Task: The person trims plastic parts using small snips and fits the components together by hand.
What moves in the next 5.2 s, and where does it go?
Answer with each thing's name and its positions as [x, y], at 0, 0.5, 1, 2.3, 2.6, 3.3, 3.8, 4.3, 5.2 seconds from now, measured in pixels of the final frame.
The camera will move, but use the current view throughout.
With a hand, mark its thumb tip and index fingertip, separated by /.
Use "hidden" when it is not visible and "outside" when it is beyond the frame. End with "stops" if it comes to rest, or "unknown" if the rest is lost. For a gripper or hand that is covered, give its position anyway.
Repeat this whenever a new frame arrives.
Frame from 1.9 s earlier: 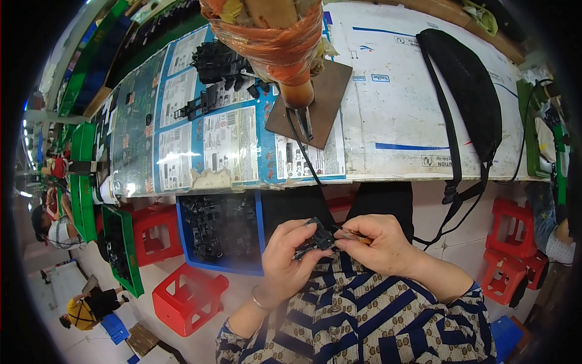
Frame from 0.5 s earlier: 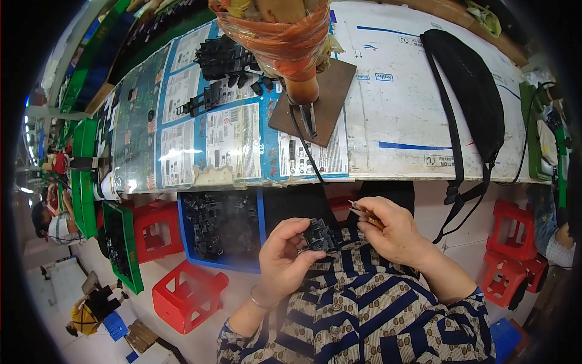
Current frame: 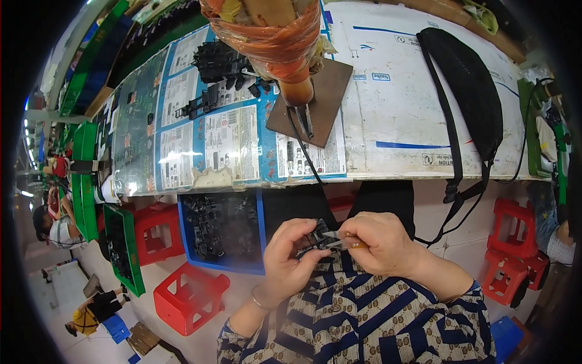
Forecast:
small orange-handled snips: [346, 240] [365, 227] [360, 204] [356, 158] [357, 159] [360, 148] [361, 144] stops
black plastic toy chassis: [316, 239] [315, 240] [323, 217] [322, 178] [323, 176] [324, 167] [327, 164] stops
left hand: [325, 250]/[316, 225] [307, 255]/[304, 210] [303, 218]/[314, 197] [304, 172]/[311, 164] [305, 171]/[310, 162] [308, 166]/[313, 151] [313, 160]/[316, 145] [315, 155]/[319, 141] [314, 154]/[320, 140]
right hand: [346, 241]/[349, 235] [358, 229]/[354, 219] [343, 224]/[342, 218] [339, 173]/[334, 164] [339, 176]/[335, 163] [343, 164]/[340, 155] [346, 153]/[342, 145] [347, 146]/[342, 141] [350, 147]/[339, 140]

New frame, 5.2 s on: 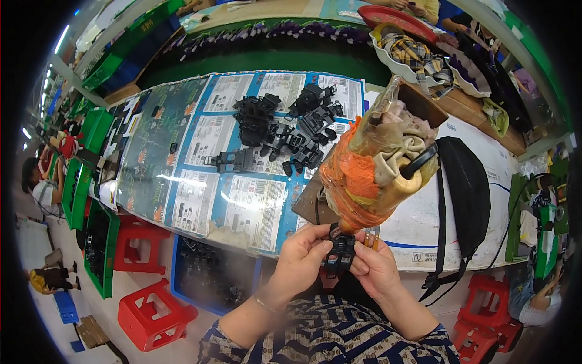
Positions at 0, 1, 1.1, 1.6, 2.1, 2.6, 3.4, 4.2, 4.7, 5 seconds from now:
small orange-handled snips: [371, 238] [370, 238] [369, 239] [368, 240] [369, 240] [371, 240] [370, 243] [362, 248] [353, 245] [350, 238]
black plastic toy chassis: [339, 250] [338, 251] [338, 250] [338, 252] [338, 251] [340, 250] [340, 252] [332, 257] [324, 252] [321, 246]

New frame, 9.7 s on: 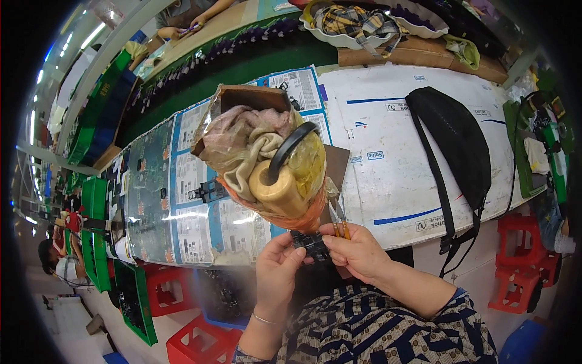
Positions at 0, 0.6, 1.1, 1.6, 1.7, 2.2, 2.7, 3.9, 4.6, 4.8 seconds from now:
small orange-handled snips: [339, 223] [339, 222] [338, 222] [338, 224] [337, 226] [342, 245] [350, 255] [395, 216] [380, 221] [376, 220]
black plastic toy chassis: [311, 247] [311, 246] [310, 247] [309, 247] [309, 247] [313, 263] [314, 280] hidden hidden hidden
left hand: [303, 250]/[299, 234] [302, 249]/[297, 232] [303, 250]/[296, 235] [301, 252]/[296, 234] [301, 253]/[296, 236] [303, 270]/[301, 253] [303, 286]/[300, 264] [225, 312]/[218, 302] [250, 326]/[244, 321] [233, 331]/[238, 323]
right hand: [326, 238]/[320, 232] [325, 236]/[320, 231] [325, 236]/[318, 232] [325, 239]/[318, 235] [324, 241]/[317, 236] [328, 260]/[321, 253] [338, 270]/[327, 263] [379, 226]/[375, 215] [364, 235]/[362, 226] [351, 236]/[346, 227]

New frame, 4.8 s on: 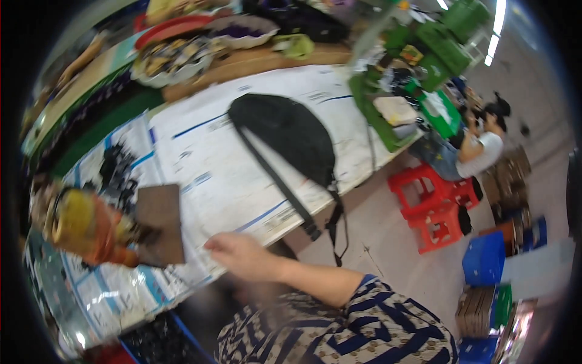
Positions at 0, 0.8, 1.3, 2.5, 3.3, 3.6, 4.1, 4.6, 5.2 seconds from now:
small orange-handled snips: [231, 233] [209, 238] [210, 237] [243, 228] [247, 225] [242, 238] [237, 295] [235, 307] [235, 309]
black plastic toy chassis: hidden hidden hidden [93, 249] [113, 316] [171, 334] [202, 330] [212, 331] [219, 331]
left hand: outside outside [145, 336]/[137, 333] [102, 262]/[87, 240] [122, 320]/[115, 292] [164, 337]/[176, 310] [193, 335]/[207, 313] [193, 333]/[214, 316] [199, 331]/[219, 317]
right hand: [211, 257]/[206, 249] [218, 253]/[212, 247] [219, 252]/[213, 247] [233, 243]/[228, 238] [236, 240]/[230, 234] [235, 252]/[228, 244] [233, 310]/[227, 299] [241, 313]/[243, 304] [242, 315]/[248, 305]

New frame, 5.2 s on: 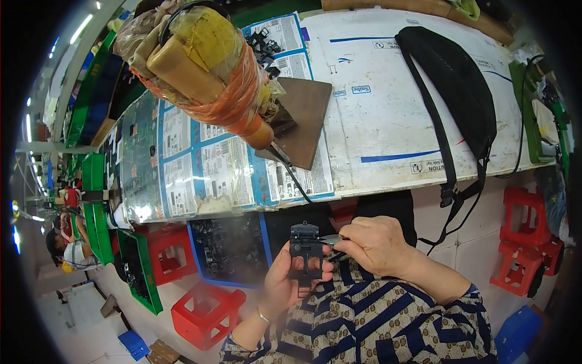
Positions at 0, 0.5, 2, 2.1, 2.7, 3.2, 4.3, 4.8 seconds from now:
small orange-handled snips: [334, 239] hidden [336, 238] [336, 238] [337, 236] [329, 246] [322, 257] [321, 257]
left hand: [282, 248]/[310, 240] [284, 249]/[313, 240] [292, 247]/[316, 239] [292, 247]/[316, 240] [293, 246]/[316, 241] [316, 262]/[300, 224] [319, 262]/[297, 237] [321, 259]/[294, 237]

